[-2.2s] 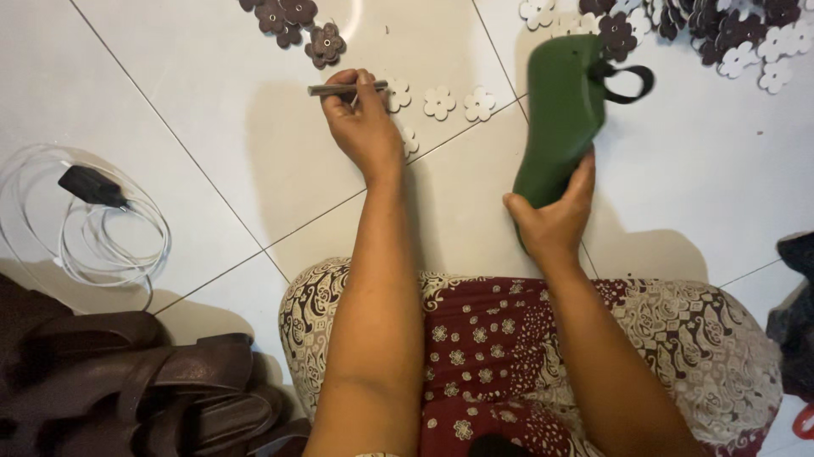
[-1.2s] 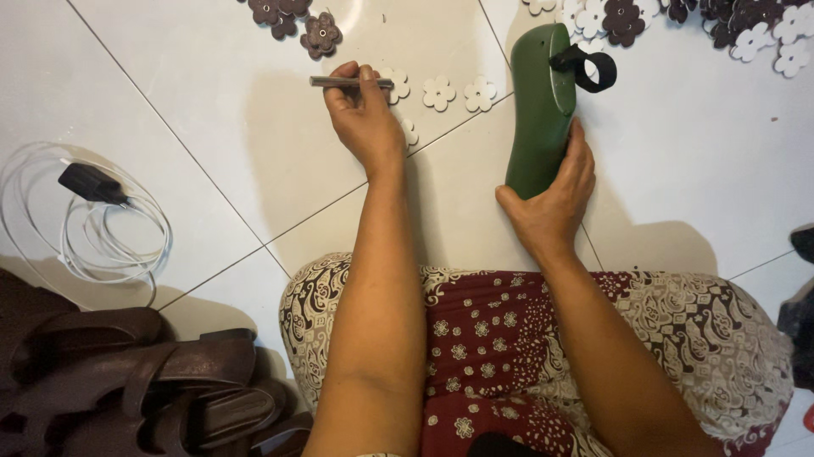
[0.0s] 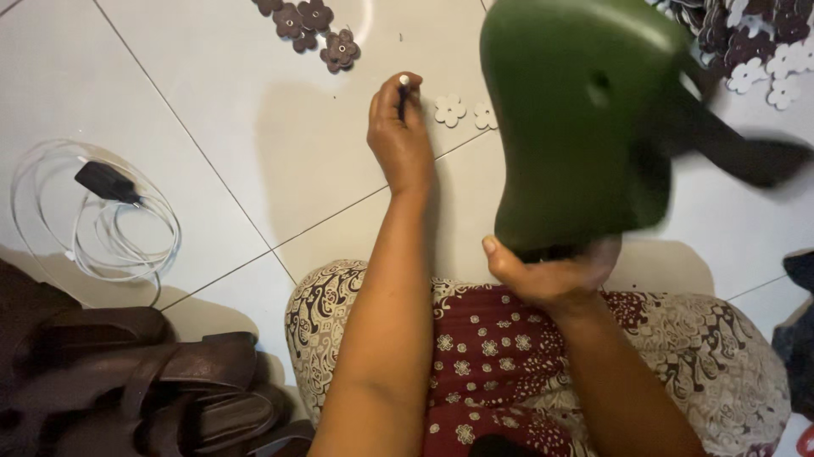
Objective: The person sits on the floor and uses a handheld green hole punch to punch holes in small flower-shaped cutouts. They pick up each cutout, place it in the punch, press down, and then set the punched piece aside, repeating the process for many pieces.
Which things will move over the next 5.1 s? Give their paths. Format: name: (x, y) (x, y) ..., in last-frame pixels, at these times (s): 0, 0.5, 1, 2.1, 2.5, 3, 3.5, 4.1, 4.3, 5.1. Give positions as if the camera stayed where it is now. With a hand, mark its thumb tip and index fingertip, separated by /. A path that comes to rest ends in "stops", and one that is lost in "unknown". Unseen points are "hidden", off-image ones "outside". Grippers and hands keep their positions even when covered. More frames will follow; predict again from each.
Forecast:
green plastic shoe last: (575, 127) (517, 129) (556, 125) (505, 198) (516, 174) (515, 175) (514, 175) (566, 157) (487, 171) (486, 159)
metal punch rod: (403, 94) (407, 90) (341, 80) (391, 117) (386, 79) (397, 91) (414, 92) (435, 111) hidden hidden
flower cutout: (418, 146) (418, 146) (418, 146) (416, 133) (432, 115) stops
left hand: (410, 95)/(413, 80) (411, 95)/(413, 78) (366, 85)/(364, 76) (404, 136)/(396, 134) (410, 89)/(402, 86) (416, 92)/(409, 88) (430, 102)/(431, 97) (436, 118)/(440, 112) (430, 119)/(438, 102) (428, 115)/(437, 93)
right hand: (488, 238)/(532, 174) (475, 237)/(543, 155) (507, 224)/(569, 151) (506, 278)/(541, 193) (501, 250)/(549, 172) (502, 248)/(549, 171) (500, 248)/(548, 170) (502, 269)/(561, 191) (487, 257)/(536, 172) (477, 248)/(535, 164)

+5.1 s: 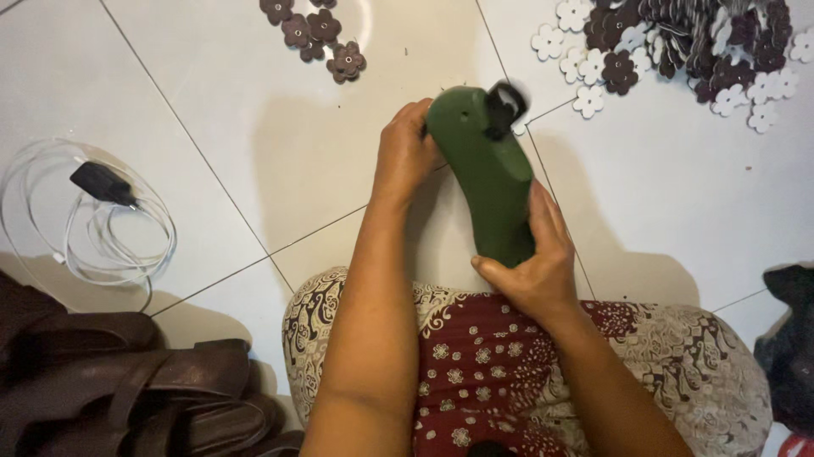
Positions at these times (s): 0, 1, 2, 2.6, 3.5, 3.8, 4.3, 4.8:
green plastic shoe last: (487, 171) (451, 231) stops
metal punch rod: hidden (311, 59) (258, 97) (231, 103) (234, 104) (240, 101) (247, 96) (255, 93)
flower cutout: hidden hidden hidden hidden (359, 85) (359, 85) (384, 80) (449, 76)
left hand: (433, 127)/(443, 106) (333, 58)/(332, 46) (239, 81)/(253, 65) (212, 88)/(225, 73) (211, 87)/(224, 74) (218, 84)/(233, 72) (224, 75)/(241, 66) (235, 70)/(247, 63)
right hand: (480, 257)/(538, 177) (428, 150)/(419, 121) (326, 31)/outside (359, 82)/(358, 46) (409, 62)/(405, 52) (381, 102)/(389, 74) (399, 89)/(402, 78) (453, 103)/(451, 90)

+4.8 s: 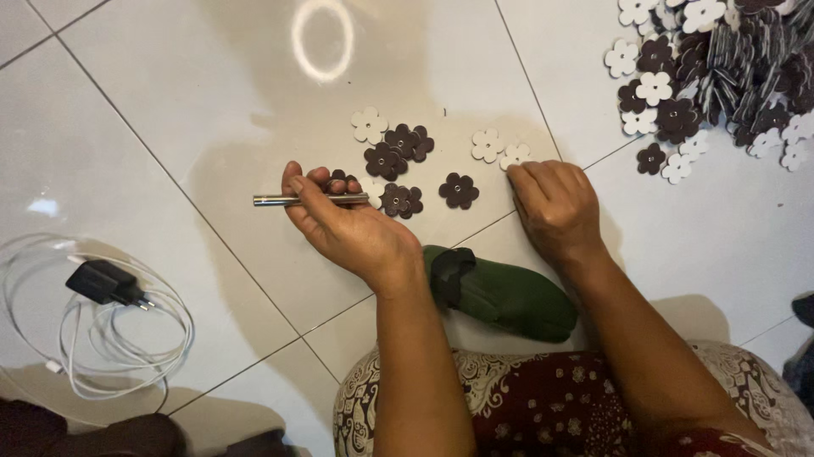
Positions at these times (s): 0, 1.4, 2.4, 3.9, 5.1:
flower cutout: (515, 156) (482, 143) stops
flower cutout: (459, 190) (466, 175) (461, 187) (461, 187) hidden
right hand: (516, 181)/(516, 169) (470, 162)/(469, 147) (470, 172)/(473, 157) (504, 85)/(506, 90) (373, 178)/(379, 148)

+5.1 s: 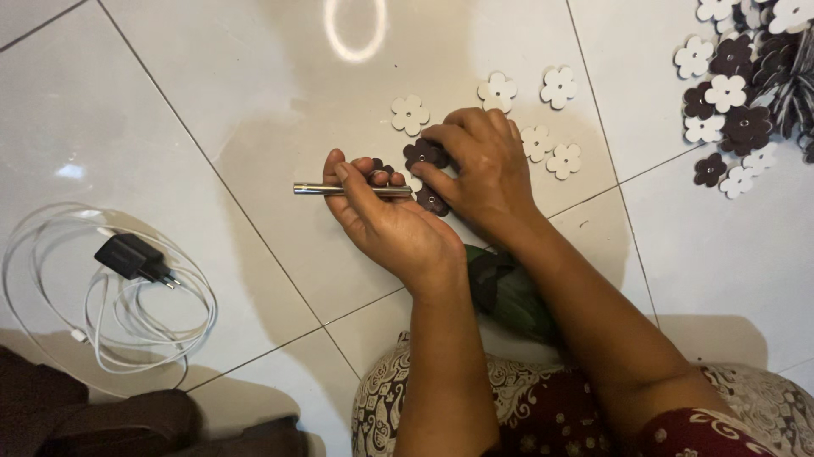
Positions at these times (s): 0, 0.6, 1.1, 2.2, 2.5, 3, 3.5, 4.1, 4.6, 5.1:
metal punch rod: (352, 190) (350, 191) (352, 190) (342, 198) (323, 218) (309, 227) (297, 236) (289, 241) (293, 236) (306, 223)
flower cutout: (380, 169) (380, 169) (380, 169) (380, 169) (380, 169) (380, 169) (380, 169) (380, 169) (365, 180) (376, 161)
flower cutout: (424, 155) (454, 102) (455, 103) (465, 79) stops
flower cutout: (431, 201) (431, 201) (431, 201) (431, 201) (432, 200) (479, 171) hidden hidden (482, 168) (482, 168)
flower cutout: hidden hidden hidden hidden hidden (444, 170) (440, 169) (428, 184) (434, 182) (440, 180)
left hand: (340, 171)/(343, 150) (335, 171)/(338, 152) (336, 170)/(339, 150) (322, 184)/(324, 163) (300, 210)/(302, 185) (286, 217)/(283, 193) (270, 226)/(270, 203) (260, 236)/(259, 211) (267, 228)/(268, 204) (283, 214)/(281, 191)
right hand: (418, 171)/(429, 139) (458, 127)/(461, 108) (469, 125)/(486, 98) (468, 153)/(471, 144) (439, 212)/(439, 183) (489, 185)/(492, 179) (438, 193)/(452, 162) (434, 174)/(440, 156) (374, 184)/(373, 168) (508, 214)/(514, 195)

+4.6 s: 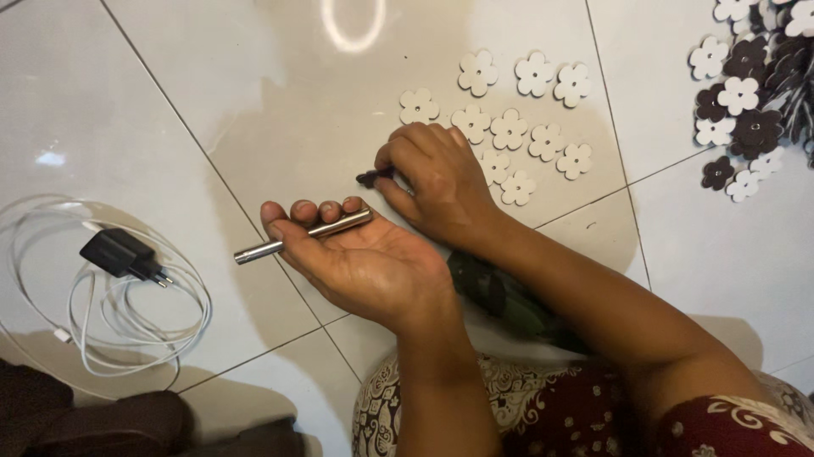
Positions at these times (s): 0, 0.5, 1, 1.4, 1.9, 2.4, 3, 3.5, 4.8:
green plastic shoe last: (511, 305) (511, 305) (556, 310) (560, 249) (719, 255) (715, 274) (694, 256) stops
metal punch rod: (303, 237) (316, 223) (360, 205) (345, 214) (549, 145) (497, 212) (490, 304) (550, 326) (576, 373)
flower cutout: (373, 176) (382, 157) stops
left hand: (275, 229)/(275, 202) (292, 213)/(288, 188) (337, 189)/(335, 159) (330, 200)/(320, 170) (574, 148)/(560, 108) (531, 203)/(524, 181) (504, 314)/(489, 287) (552, 338)/(538, 312) (574, 388)/(561, 367)
right hand: (384, 182)/(385, 165) (523, 215)/(529, 196) (526, 326)/(548, 273) (539, 285)/(546, 218) (679, 286)/(760, 253) (764, 358)/outside outside outside outside

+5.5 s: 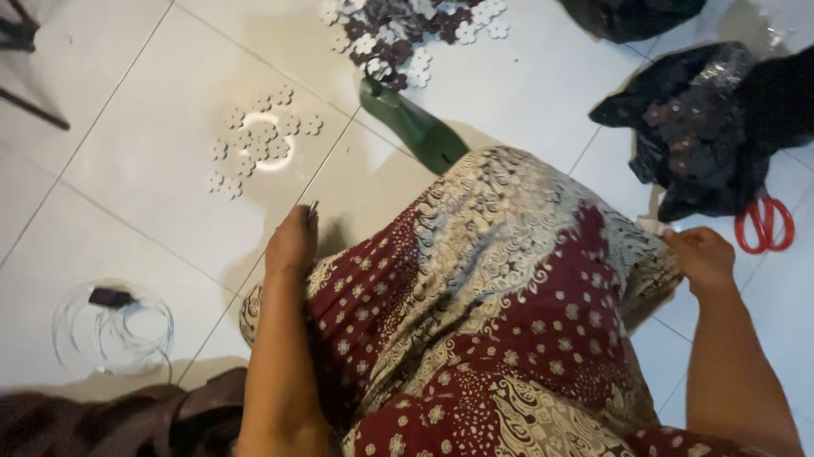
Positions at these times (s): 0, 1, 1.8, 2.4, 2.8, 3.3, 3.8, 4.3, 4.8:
green plastic shoe last: (415, 127) (415, 127) (415, 127) (406, 123) (411, 128) (411, 128) (406, 125) (347, 105) (343, 113)
metal punch rod: (312, 212) (377, 215) (272, 144) (272, 113) (271, 113) (274, 113) (285, 102) hidden hidden
left hand: (314, 215)/(309, 214) (380, 217)/(373, 216) (276, 135)/(274, 132) (283, 109)/(270, 106) (281, 108)/(268, 104) (285, 108)/(273, 104) (292, 107)/(285, 93) stops
right hand: (654, 219)/(667, 232) (656, 248)/(646, 251) (544, 124)/(554, 119) (375, 138)/(385, 75) (382, 136)/(388, 78) (383, 138)/(389, 79) (378, 134)/(379, 76) (322, 120)/(310, 61) (321, 118)/(313, 66)

